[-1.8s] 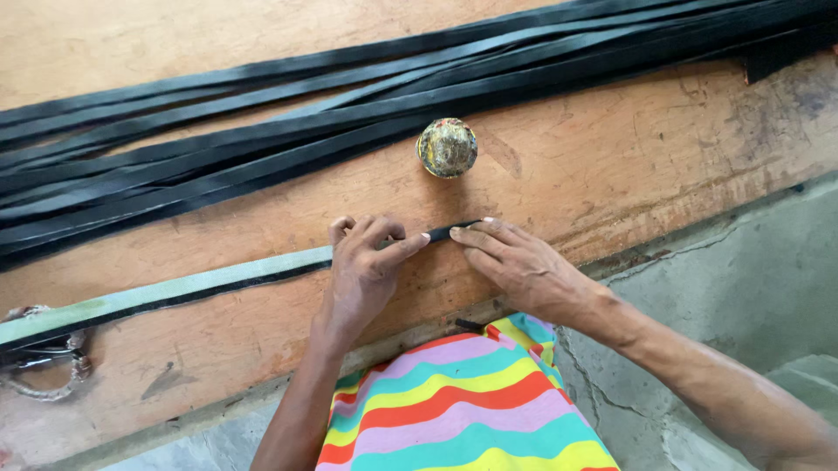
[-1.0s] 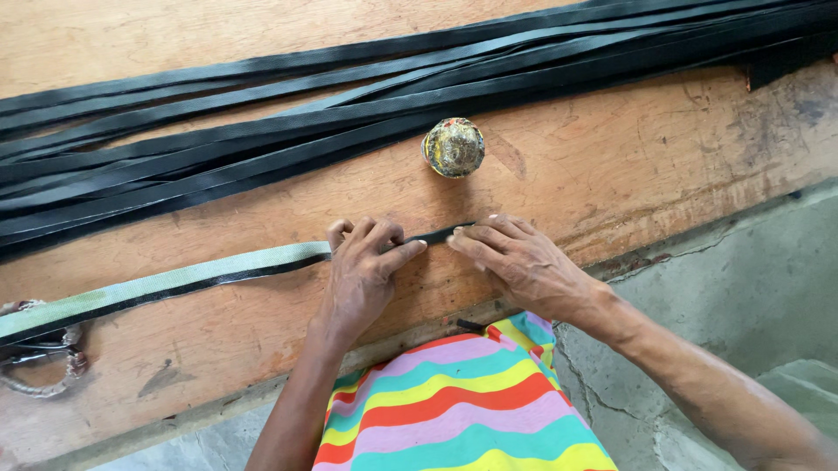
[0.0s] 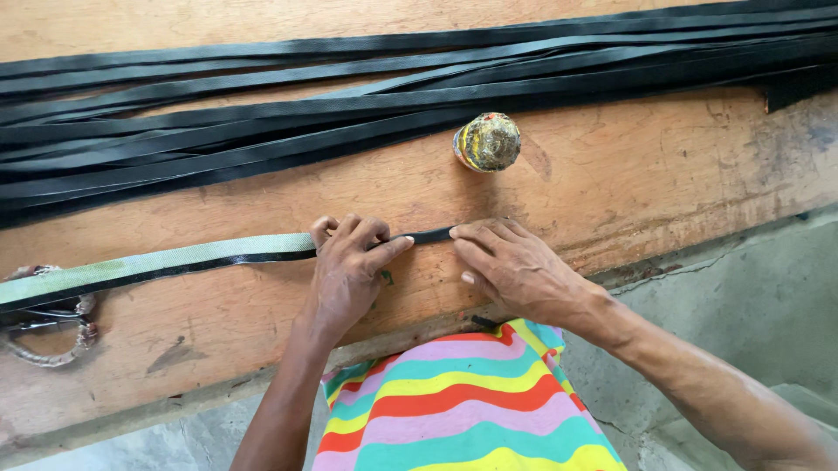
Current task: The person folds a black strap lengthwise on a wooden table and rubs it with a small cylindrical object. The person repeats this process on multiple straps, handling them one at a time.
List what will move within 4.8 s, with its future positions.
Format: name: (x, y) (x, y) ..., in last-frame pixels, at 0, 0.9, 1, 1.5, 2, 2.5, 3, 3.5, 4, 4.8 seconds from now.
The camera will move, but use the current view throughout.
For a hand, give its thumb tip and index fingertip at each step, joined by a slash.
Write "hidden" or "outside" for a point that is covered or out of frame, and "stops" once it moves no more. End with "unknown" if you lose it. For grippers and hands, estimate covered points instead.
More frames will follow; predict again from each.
black strap with pale green underside: (262, 247) (248, 252) (248, 252) (234, 258) (228, 258) (316, 234) (315, 236) (314, 236) (300, 240) (294, 241)
left hand: (376, 263)/(409, 240) (352, 269)/(385, 248) (348, 270)/(385, 251) (321, 272)/(356, 251) (321, 271)/(352, 256) (426, 252)/(461, 226) (393, 254)/(432, 235) (399, 252)/(437, 235) (384, 255)/(415, 236) (376, 266)/(410, 240)
right hand: (467, 278)/(456, 248) (448, 278)/(429, 247) (442, 273)/(434, 249) (436, 281)/(408, 258) (417, 276)/(375, 249) (499, 246)/(476, 228) (499, 244)/(481, 227) (481, 266)/(454, 229) (483, 270)/(453, 245) (451, 272)/(424, 234)

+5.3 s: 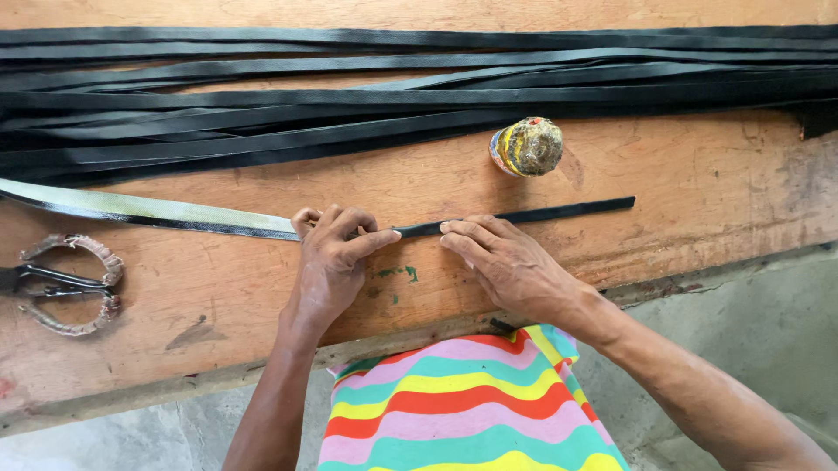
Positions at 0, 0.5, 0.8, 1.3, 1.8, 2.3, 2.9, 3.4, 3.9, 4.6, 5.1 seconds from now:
black strap with pale green underside: (285, 229) (275, 231) (376, 235) (364, 237) (374, 221) (349, 221) (351, 224) (436, 233) (412, 231) (399, 236) (432, 229)
left hand: (358, 248)/(397, 237) (357, 252)/(393, 237) (326, 260)/(361, 240) (322, 264)/(358, 244) (445, 248)/(472, 229) (408, 256)/(453, 236) (415, 265)/(453, 237) (386, 262)/(422, 243) (389, 266)/(419, 240) (351, 259)/(385, 246) (408, 251)/(438, 233)
right hand: (467, 269)/(443, 238) (436, 273)/(409, 238) (451, 277)/(413, 253) (409, 272)/(377, 238) (506, 260)/(485, 224) (514, 258)/(496, 233) (487, 278)/(468, 245) (487, 269)/(473, 253) (455, 279)/(437, 244) (456, 273)/(437, 254) (497, 270)/(458, 226)

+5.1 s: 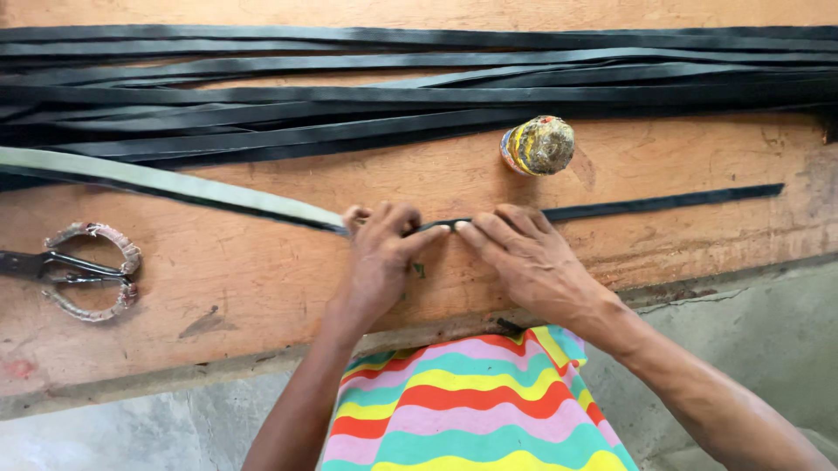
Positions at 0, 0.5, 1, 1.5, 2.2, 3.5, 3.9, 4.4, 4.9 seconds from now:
black strap with pale green underside: (439, 224) (456, 225) (454, 225) (436, 226) (419, 228) (418, 229) (482, 225) (461, 227) (434, 227)
left hand: (414, 245)/(445, 227) (400, 246)/(439, 235) (398, 243)/(437, 234) (385, 248)/(427, 229) (367, 255)/(402, 240) (388, 257)/(412, 239) (435, 239)/(470, 230) (404, 245)/(444, 236) (409, 256)/(444, 235)
right hand: (502, 266)/(464, 222) (505, 256)/(489, 224) (494, 259)/(480, 219) (479, 263)/(447, 226) (470, 259)/(441, 231) (450, 264)/(434, 229) (516, 258)/(496, 234) (512, 258)/(495, 232) (499, 272)/(458, 226)

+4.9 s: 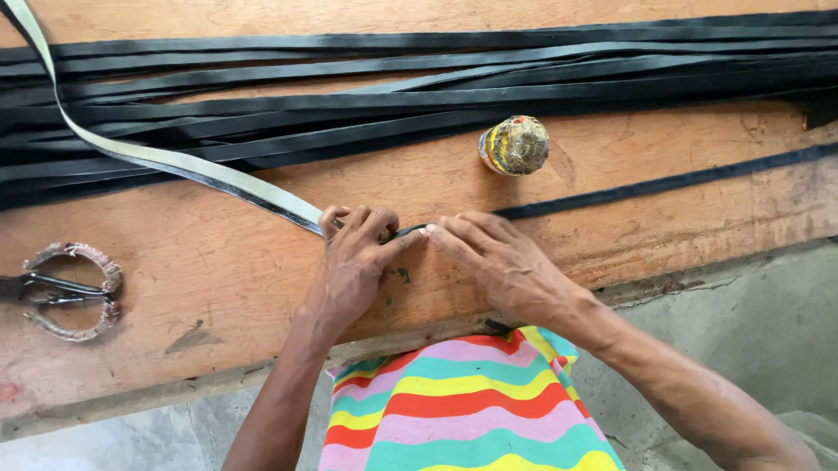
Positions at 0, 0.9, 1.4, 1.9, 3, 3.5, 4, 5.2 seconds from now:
black strap with pale green underside: (412, 229) (401, 232) (382, 238) (376, 238) (448, 227) (433, 229) (416, 229) (372, 234)
left hand: (390, 259)/(423, 236) (357, 259)/(387, 244) (321, 266)/(357, 249) (336, 258)/(368, 242) (390, 249)/(429, 235) (380, 244)/(423, 227) (360, 246)/(399, 236) (327, 254)/(362, 237)
right hand: (480, 271)/(435, 227) (449, 278)/(421, 241) (443, 267)/(403, 241) (414, 276)/(386, 240) (486, 257)/(472, 226) (455, 276)/(448, 246) (456, 270)/(441, 242) (413, 273)/(382, 241)

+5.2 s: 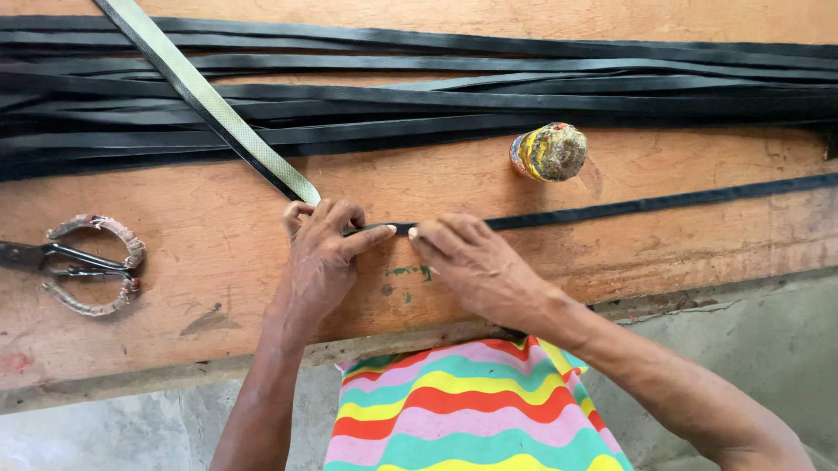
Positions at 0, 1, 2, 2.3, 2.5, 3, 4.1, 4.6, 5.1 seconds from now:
black strap with pale green underside: (402, 228) (368, 225) (526, 220) (523, 222) (523, 223) (570, 219) (556, 220) (559, 219) (526, 219)
left hand: (355, 244)/(393, 229) (328, 246)/(364, 229) (473, 234)/(513, 225) (457, 237)/(501, 228) (460, 235)/(503, 229) (456, 240)/(500, 226) (419, 238)/(463, 221) (397, 242)/(440, 226) (401, 244)/(441, 223)
right hand: (440, 269)/(412, 235) (422, 262)/(380, 223) (561, 233)/(545, 216) (565, 236)/(550, 219) (563, 238)/(549, 220) (523, 265)/(513, 234) (506, 267)/(500, 249) (505, 260)/(491, 242) (481, 264)/(454, 222)

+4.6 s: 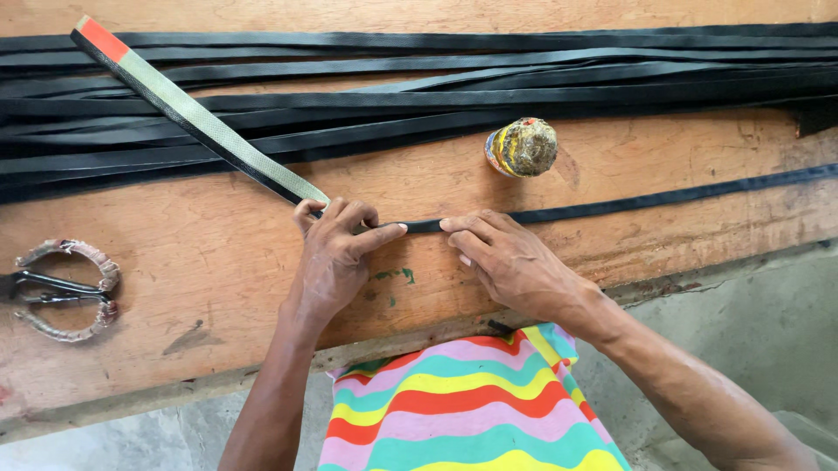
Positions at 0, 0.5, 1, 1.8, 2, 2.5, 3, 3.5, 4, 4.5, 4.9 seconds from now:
black strap with pale green underside: (519, 217) (487, 220) (485, 221) (483, 223) (480, 225) (473, 224) (549, 218) (567, 214) (572, 218) (545, 218) (542, 218)
left hand: (361, 250)/(402, 232) (365, 252)/(403, 229) (334, 247)/(372, 231) (338, 250)/(372, 232) (324, 246)/(355, 231) (302, 250)/(337, 236) (379, 262)/(402, 234) (424, 238)/(463, 226) (414, 242)/(450, 231) (419, 242)/(457, 224) (386, 246)/(425, 234)
right hand: (468, 262)/(454, 245) (446, 267)/(414, 227) (446, 269)/(416, 233) (417, 273)/(384, 234) (416, 272)/(390, 240) (413, 269)/(387, 238) (478, 248)/(454, 211) (517, 247)/(499, 224) (517, 249)/(503, 225) (491, 269)/(470, 241) (494, 263)/(473, 248)

